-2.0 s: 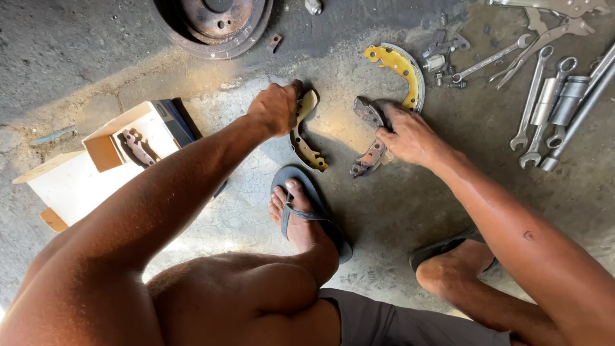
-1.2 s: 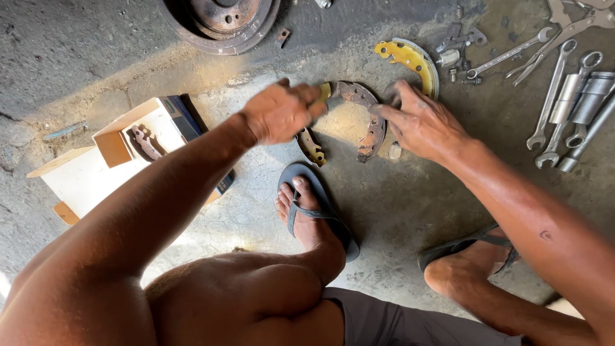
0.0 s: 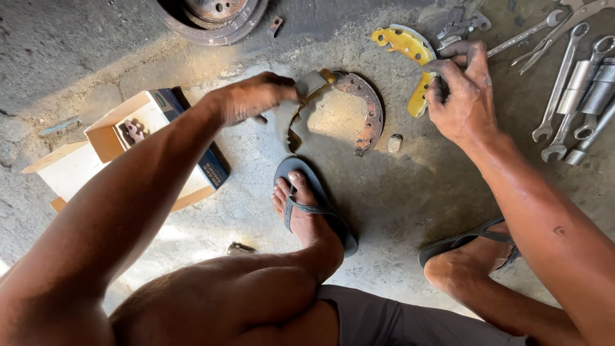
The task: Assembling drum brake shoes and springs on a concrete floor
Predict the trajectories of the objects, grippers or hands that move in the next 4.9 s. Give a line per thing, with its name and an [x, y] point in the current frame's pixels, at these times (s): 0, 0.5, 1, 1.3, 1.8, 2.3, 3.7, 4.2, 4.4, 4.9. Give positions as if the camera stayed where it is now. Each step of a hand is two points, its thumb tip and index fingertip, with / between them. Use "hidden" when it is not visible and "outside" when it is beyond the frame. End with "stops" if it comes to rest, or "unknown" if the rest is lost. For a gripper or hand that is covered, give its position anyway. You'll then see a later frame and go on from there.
yellow brake shoe: [290, 108] [280, 115] [271, 121] [271, 121] [271, 121] [271, 121] [271, 121] [271, 121] [271, 121] [273, 96]
rusty brake shoe: [373, 106] [373, 106] [373, 106] [372, 105] [408, 120] [406, 121] hidden hidden [392, 73] [361, 140]
left hand: [303, 95]/[312, 94] [293, 116]/[293, 95] [260, 48]/[252, 30] [238, 39]/[228, 35] [342, 94]/[360, 46] [361, 131]/[366, 133] unknown
right hand: [438, 79]/[428, 66] [380, 104]/[378, 94] [439, 103]/[411, 87] [409, 122]/[359, 126] [440, 104]/[413, 104] [486, 97]/[413, 100] [445, 94]/[432, 74] [406, 67]/[406, 41] [408, 64]/[407, 48] [355, 126]/[360, 126]

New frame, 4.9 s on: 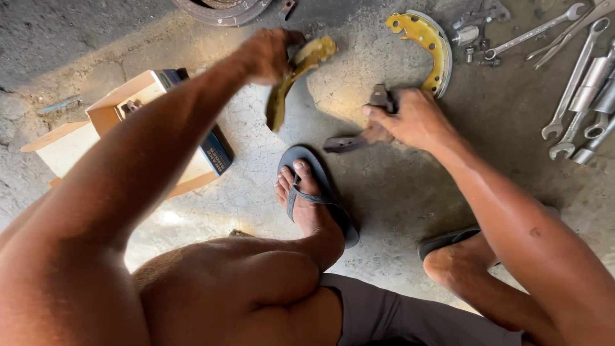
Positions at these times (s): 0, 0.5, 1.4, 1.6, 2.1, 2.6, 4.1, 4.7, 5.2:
yellow brake shoe: [288, 77] [351, 90] hidden hidden hidden [286, 56] [333, 92] stops
yellow brake shoe: [436, 44] [436, 44] [436, 44] [436, 44] [436, 44] [436, 44] [451, 72] [442, 78] [442, 78]
rusty brake shoe: [377, 125] [290, 116] stops
left hand: [284, 71]/[307, 55] [357, 93]/[378, 89] unknown
right hand: [368, 112]/[373, 113] [409, 62]/[406, 45] [518, 4]/[528, 1] unknown

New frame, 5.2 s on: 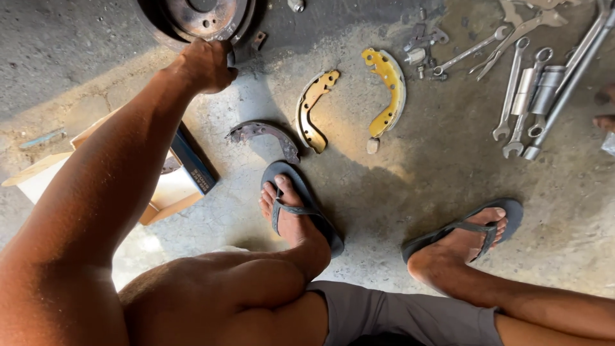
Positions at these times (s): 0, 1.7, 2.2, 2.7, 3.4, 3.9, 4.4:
left hand: [237, 70]/[229, 55] [129, 100]/[116, 95] [176, 38]/[172, 22] unknown

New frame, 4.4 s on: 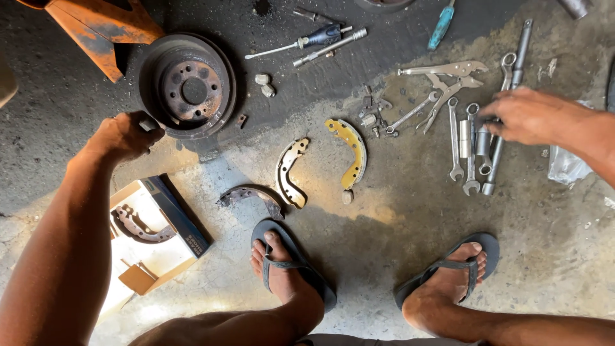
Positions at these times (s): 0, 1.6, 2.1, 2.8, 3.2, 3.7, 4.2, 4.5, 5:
dark brake shoe with lever: hidden [463, 24] [521, 140] [508, 154] [422, 109] [363, 72] [382, 132] [382, 136] [424, 148]
thin brake spring: hidden hidden [434, 213] [431, 231] [392, 193] hidden hidden hidden [387, 218]
right hand: [487, 128]/[480, 113] [458, 35]/[447, 1] [512, 149]/[480, 120] [506, 157]/[475, 144] [465, 53]/[433, 50] unknown

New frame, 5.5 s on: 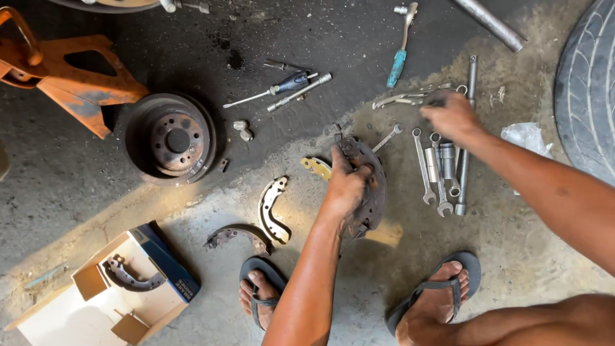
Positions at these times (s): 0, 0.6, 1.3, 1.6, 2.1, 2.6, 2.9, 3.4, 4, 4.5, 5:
dark brake shoe with lever: [371, 187] [349, 229] [353, 237] [340, 225] [332, 241] [339, 226] [352, 231] [358, 212] [366, 225] [370, 227] [368, 237]
locking pliers: [413, 97] [409, 249] [395, 244] [276, 285] [305, 273] [324, 253] [333, 257] [361, 271] [384, 269] [386, 278] [386, 289]
left hand: [371, 168]/[356, 153] [317, 163]/[337, 158] [366, 211]/[353, 174] [355, 210]/[333, 159] [347, 225]/[339, 180] [339, 229]/[336, 177] [349, 237]/[352, 198] [352, 256]/[359, 216] [367, 248]/[367, 218] [356, 256]/[370, 226] [354, 269]/[365, 239]
right hand: [417, 116]/[419, 110] [448, 305]/[448, 294] [412, 294]/[394, 211] outside/[342, 329] outside/[336, 290] [380, 344]/[345, 263] [387, 345]/[347, 282] [386, 319]/[358, 294] [416, 334]/[381, 283] [405, 336]/[372, 294] [387, 311]/[375, 293]

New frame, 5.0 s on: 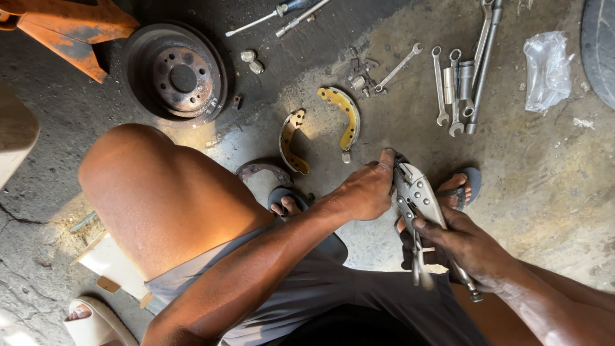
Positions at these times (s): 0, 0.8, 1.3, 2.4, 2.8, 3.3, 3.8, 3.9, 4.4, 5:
dark brake shoe with lever: [397, 163] [403, 163] [401, 167] [405, 164] [405, 166] [399, 168] [385, 180] [383, 177] [387, 169] [372, 180]
locking pliers: [421, 207] [433, 205] [424, 210] [434, 202] [433, 206] [440, 202] [443, 195] [440, 198] [430, 154] [398, 138]
left hand: [386, 192]/[393, 165] [399, 188]/[401, 162] [386, 197]/[398, 171] [399, 192]/[406, 166] [397, 196]/[403, 168] [397, 181]/[400, 149] [404, 164]/[384, 129] [401, 162]/[382, 125] [411, 165]/[385, 133] [385, 167]/[364, 161]
right hand: [417, 223]/[403, 210] [426, 224]/[406, 210] [412, 217]/[399, 209] [427, 207]/[409, 204] [421, 207]/[407, 207] [435, 207]/[418, 202] [430, 202]/[418, 184] [427, 208]/[422, 202] [429, 171]/[441, 159] unknown

